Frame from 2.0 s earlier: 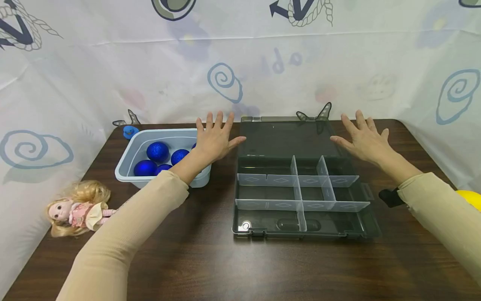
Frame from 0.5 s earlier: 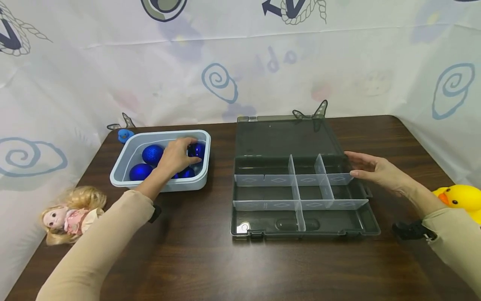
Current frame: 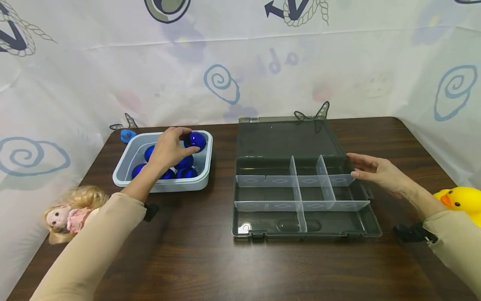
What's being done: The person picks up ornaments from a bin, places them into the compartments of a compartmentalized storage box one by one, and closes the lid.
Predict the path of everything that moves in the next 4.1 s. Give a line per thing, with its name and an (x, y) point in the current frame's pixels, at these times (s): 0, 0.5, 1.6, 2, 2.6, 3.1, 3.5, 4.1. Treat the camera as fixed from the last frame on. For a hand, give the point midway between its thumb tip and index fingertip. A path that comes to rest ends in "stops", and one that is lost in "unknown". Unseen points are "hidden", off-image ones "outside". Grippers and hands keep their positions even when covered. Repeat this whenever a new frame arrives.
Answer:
shiny blue ball ornament: (195, 141) (269, 133) (337, 161) (335, 166) stops
glittery blue ball ornament: (185, 161) (185, 161) (185, 161) (185, 161) (185, 161) (198, 158) (202, 137) (278, 140)
left hand: (189, 140) (258, 131) (327, 157) (297, 147) (192, 148) (193, 152) (193, 133) (269, 135)

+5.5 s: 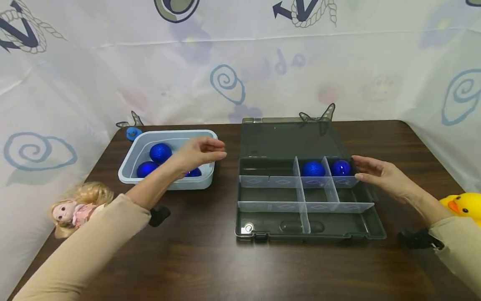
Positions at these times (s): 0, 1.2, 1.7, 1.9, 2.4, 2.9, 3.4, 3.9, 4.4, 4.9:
shiny blue ball ornament: (192, 173) (217, 143) (268, 160) (270, 166) (266, 170) stops
shiny blue ball ornament: (167, 173) (167, 173) (167, 173) (167, 173) (167, 173) (167, 173) (173, 174) (183, 154) (274, 138) (363, 161)
left hand: (220, 152) (211, 138) (262, 156) (263, 162) (240, 161) (167, 162) (170, 169) (177, 146) (268, 130) (355, 153)

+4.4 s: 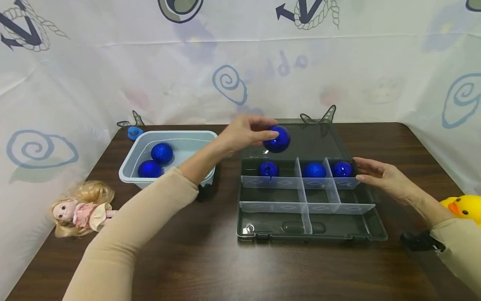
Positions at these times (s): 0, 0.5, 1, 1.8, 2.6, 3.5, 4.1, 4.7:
shiny blue ball ornament: (276, 139) (364, 163) (369, 177) (350, 193) stops
matte blue ball ornament: (150, 170) (150, 170) (150, 170) (150, 170) (150, 170) (150, 170) (165, 170) (226, 147)
left hand: (270, 131) (357, 155) (364, 169) (334, 177) (158, 150) (155, 159) (162, 164) (218, 141)

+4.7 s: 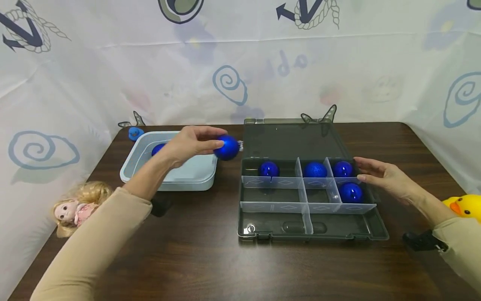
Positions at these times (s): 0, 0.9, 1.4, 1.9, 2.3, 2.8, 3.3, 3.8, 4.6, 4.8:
matte blue ball ornament: (226, 147) (319, 191) stops
glittery blue ball ornament: (159, 150) (159, 150) (159, 150) (159, 150) (159, 150) (159, 150) (171, 156) (181, 149) (273, 178) (273, 186)
left hand: (219, 141) (316, 182) (297, 176) (205, 144) (158, 135) (159, 140) (166, 148) (175, 142) (265, 172) (265, 181)

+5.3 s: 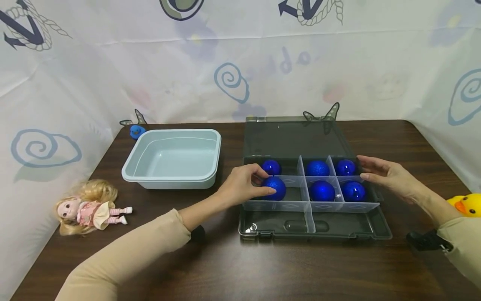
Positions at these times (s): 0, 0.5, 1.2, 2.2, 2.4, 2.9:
gray compartment storage box with hinged lid: (309, 196) (309, 196) (309, 196) (308, 192) (305, 181) (302, 166)
left hand: (263, 184) (239, 132) (242, 131) (239, 112) (239, 108) (235, 121)
right hand: (353, 166) (356, 153) (342, 137) (352, 119) (355, 116) (357, 124)

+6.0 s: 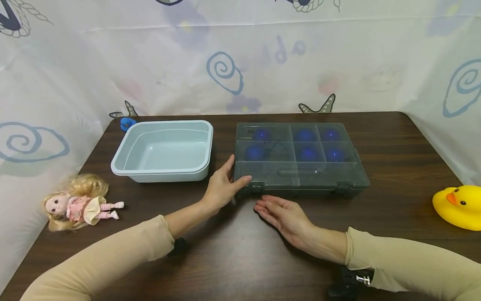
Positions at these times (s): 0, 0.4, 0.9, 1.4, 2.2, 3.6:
right hand: (258, 199) (256, 198) (254, 201) (251, 195) (250, 194) (336, 200)

